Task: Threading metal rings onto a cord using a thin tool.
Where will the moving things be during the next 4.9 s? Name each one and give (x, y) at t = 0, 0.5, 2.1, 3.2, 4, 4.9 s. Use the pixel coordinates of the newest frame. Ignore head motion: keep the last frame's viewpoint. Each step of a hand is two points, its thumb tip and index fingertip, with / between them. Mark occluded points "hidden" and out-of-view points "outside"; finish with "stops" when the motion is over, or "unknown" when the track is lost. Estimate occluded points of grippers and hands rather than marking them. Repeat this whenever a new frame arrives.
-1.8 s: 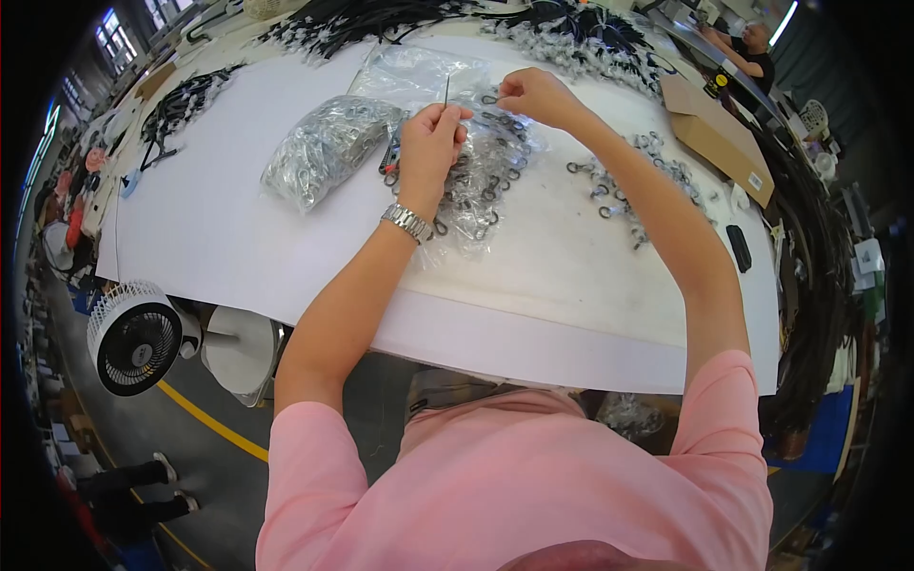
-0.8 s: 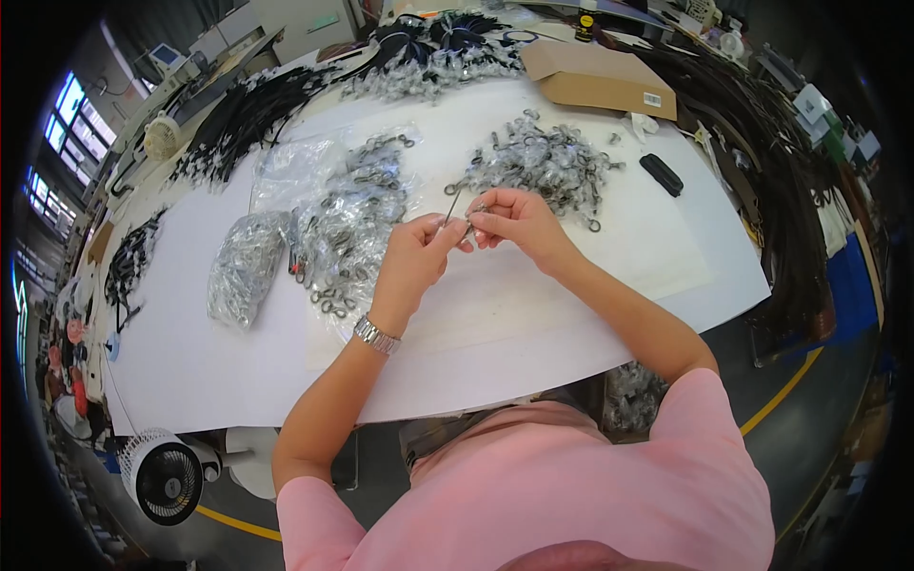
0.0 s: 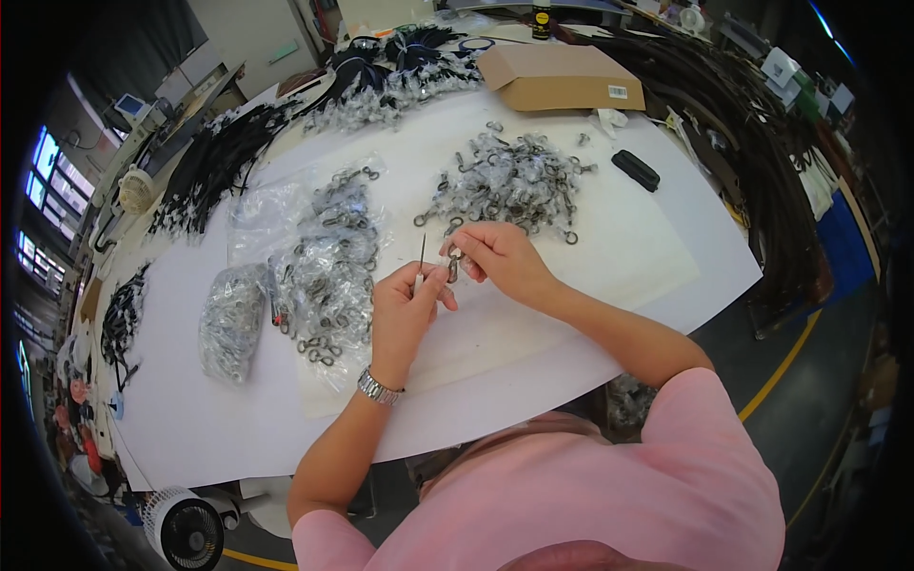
thin awl with orange cord: (420, 273) (425, 278) (387, 266) (396, 268) (398, 266) (420, 269)
metal ring clasp with clear sleeve: (453, 264) (459, 264) (434, 258) (440, 258) (438, 282) (433, 270)
left hand: (443, 268)/(450, 281) (449, 268)/(461, 278) (419, 259)/(429, 252) (427, 261)/(430, 266) (428, 267)/(430, 271) (420, 272)/(431, 282)
right hand: (457, 240)/(451, 255) (462, 242)/(465, 249) (468, 224)/(449, 236) (458, 235)/(434, 249) (443, 264)/(439, 291) (444, 274)/(453, 296)

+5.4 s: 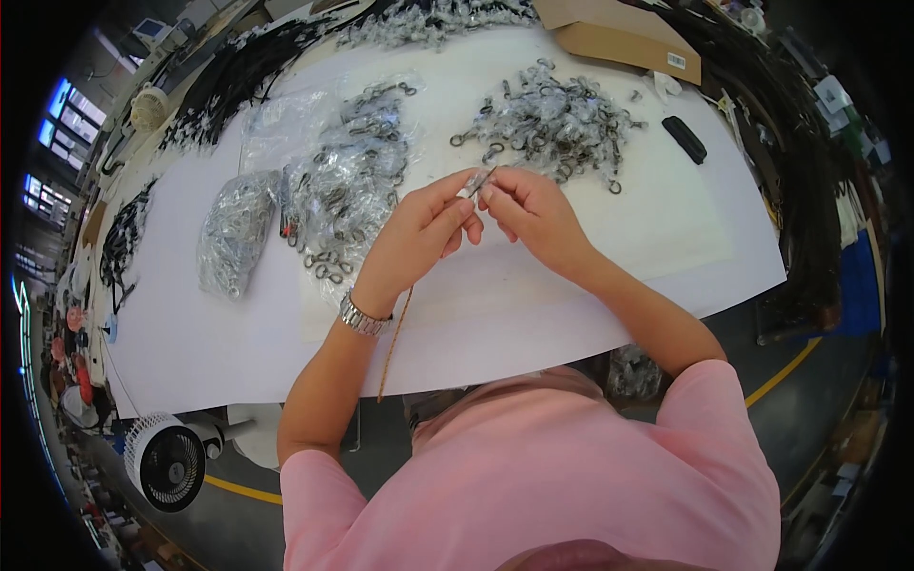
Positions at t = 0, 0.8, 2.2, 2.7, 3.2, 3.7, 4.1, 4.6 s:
thin awl with orange cord: (464, 193) (375, 159) (376, 154) (388, 166) (410, 198) (413, 194) (404, 189) (413, 206)
metal ring clasp with clear sleeve: hidden hidden (430, 165) (436, 184) (449, 199) (452, 188) (450, 192) (453, 196)
left hand: (468, 208)/(487, 179) (389, 147)/(411, 154) (400, 136)/(404, 139) (421, 164)/(414, 168) (441, 196)/(436, 198) (441, 182)/(443, 193) (438, 185)/(439, 190) (444, 196)/(448, 203)
right hand: (485, 194)/(488, 213) (473, 190)/(467, 181) (427, 152)/(429, 156) (437, 173)/(433, 177) (456, 200)/(450, 192) (470, 174)/(460, 173) (465, 181)/(459, 181) (465, 184)/(463, 186)

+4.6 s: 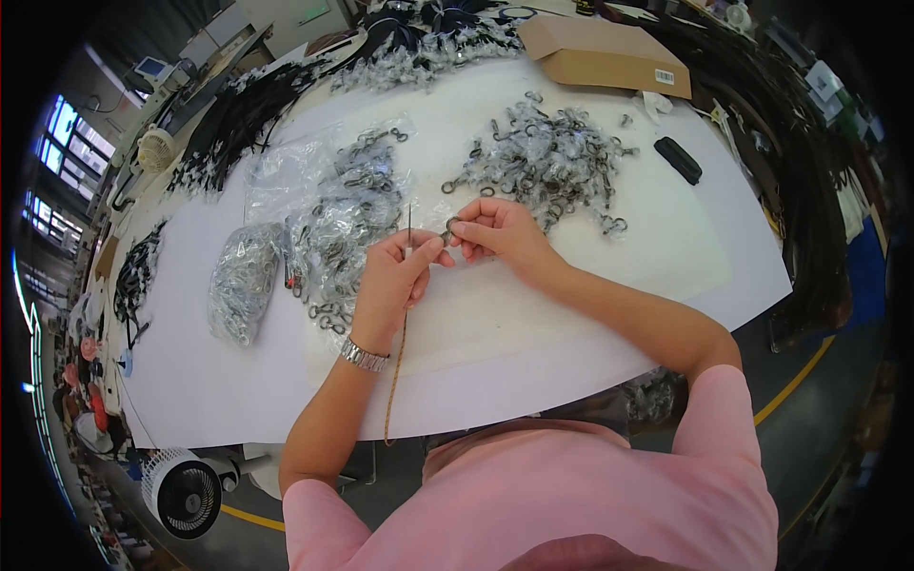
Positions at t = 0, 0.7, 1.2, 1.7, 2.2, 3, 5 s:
thin awl with orange cord: (408, 248) (441, 255) (434, 248) (421, 244) (408, 244) (393, 230) (441, 238)
metal ring clasp with clear sleeve: (447, 236) (471, 237) (462, 227) (449, 223) (454, 228) stops
left hand: (438, 237)/(443, 243) (466, 247)/(480, 251) (459, 242)/(472, 250) (449, 236)/(459, 237) (439, 232)/(448, 224) (426, 220)/(440, 209) (449, 237)/(464, 217)
right hand: (458, 224)/(457, 225) (483, 199)/(485, 212) (477, 205)/(455, 218) (491, 194)/(468, 205) (491, 191)/(468, 203) (471, 214)/(460, 204) (469, 229)/(464, 234)

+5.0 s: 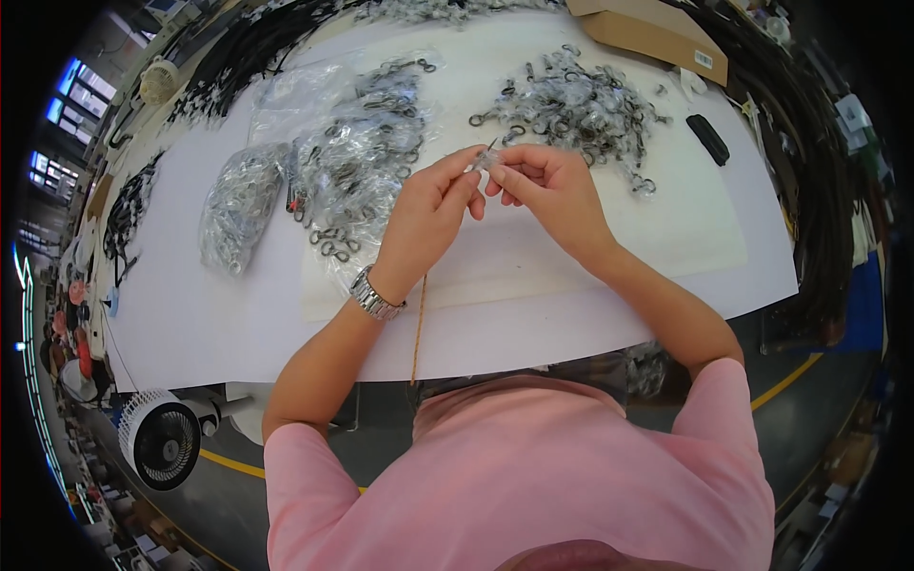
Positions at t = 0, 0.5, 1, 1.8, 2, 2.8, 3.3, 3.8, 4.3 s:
thin awl with orange cord: (466, 171) (355, 164) (375, 167) (351, 168) (362, 147) (406, 163) (438, 167) (435, 188) (438, 187)
metal ring clasp with clear sleeve: hidden hidden hidden (398, 155) (426, 148) (446, 178) (480, 187) (472, 209) (465, 170)
left hand: (476, 171)/(492, 154) (349, 120)/(376, 116) (372, 126)/(395, 126) (377, 134)/(391, 147) (393, 130)/(396, 139) (441, 150)/(440, 171) (464, 170)/(455, 178) (467, 183)/(459, 194) (480, 174)/(488, 180)
right hand: (499, 165)/(491, 170) (459, 137)/(456, 132) (426, 141)/(427, 142) (411, 140)/(410, 146) (428, 137)/(425, 147) (456, 177)/(458, 184) (479, 190)/(474, 202) (469, 213)/(474, 230) (480, 155)/(459, 163)

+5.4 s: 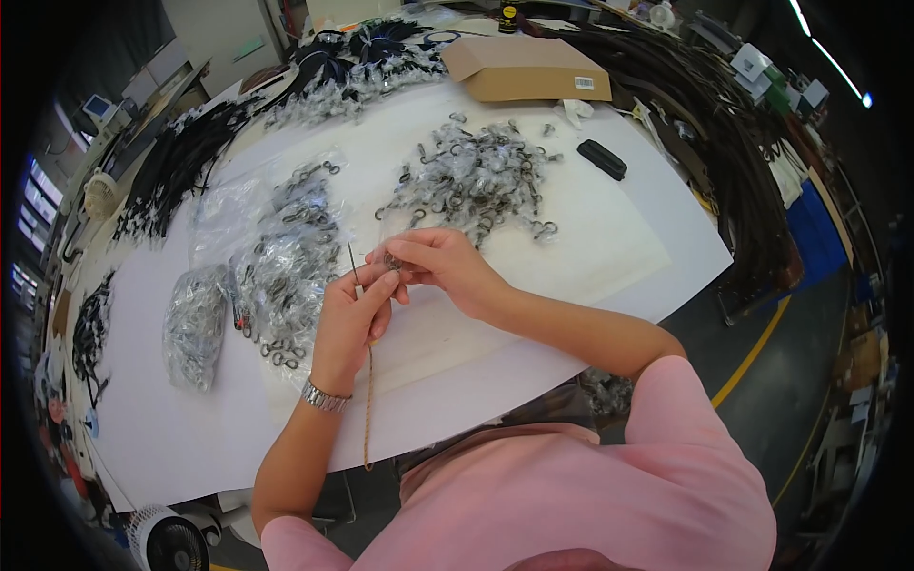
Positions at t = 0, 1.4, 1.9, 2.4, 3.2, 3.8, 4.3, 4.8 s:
thin awl with orange cord: (358, 287) (352, 286) (354, 280) (338, 278) (338, 282) (335, 283) (354, 285) (336, 275)
left hand: (395, 274)/(407, 280) (385, 266)/(396, 275) (391, 261)/(398, 260) (374, 260)/(381, 249) (371, 259)/(375, 251) (369, 257)/(371, 251) (387, 259)/(384, 241) (377, 263)/(378, 269)
right hand: (395, 245)/(379, 260) (405, 232)/(393, 245) (418, 211)/(402, 223) (414, 217)/(403, 227) (411, 221)/(397, 233) (410, 226)/(393, 232) (396, 250)/(379, 256) (387, 264)/(376, 253)

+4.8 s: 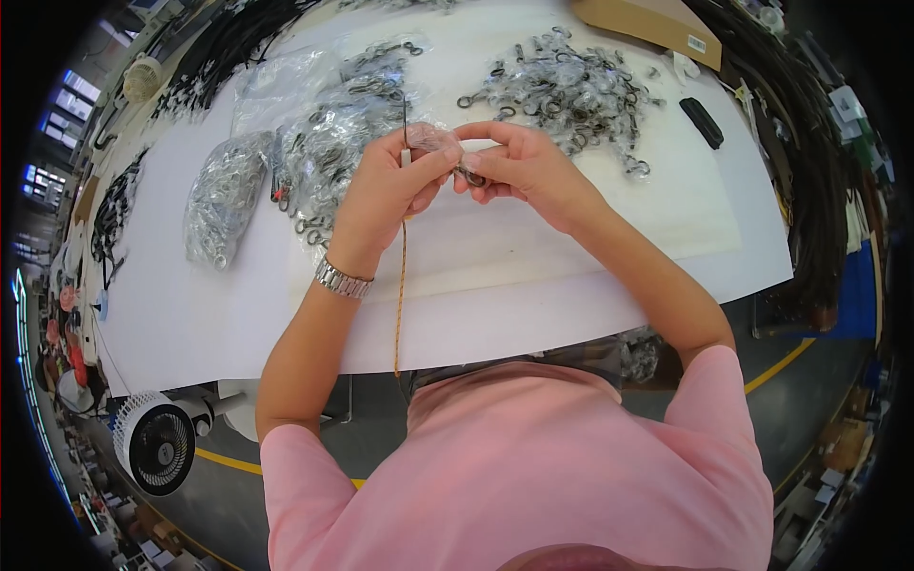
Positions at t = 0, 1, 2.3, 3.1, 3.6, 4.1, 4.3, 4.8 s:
thin awl with orange cord: (406, 153) (423, 144) (345, 131) (410, 117) (446, 132) (430, 150) (418, 141) (454, 148)
metal ring clasp with clear sleeve: (468, 173) (457, 154) hidden hidden hidden hidden hidden hidden
metal ring clasp with clear sleeve: hidden hidden hidden (453, 140) (500, 159) (470, 172) (470, 164) (511, 131)
left hand: (457, 148)/(456, 156) (434, 146)/(452, 133) (353, 93)/(378, 96) (426, 121)/(422, 120) (472, 148)/(467, 155) (452, 154)/(442, 160) (454, 143)/(451, 148) (495, 138)/(492, 140)
right hand: (468, 153)/(453, 141) (479, 159)/(478, 181) (456, 174)/(445, 163) (469, 138)/(474, 131) (497, 141)/(493, 153) (461, 178)/(460, 193) (465, 179)/(462, 197) (512, 101)/(482, 115)

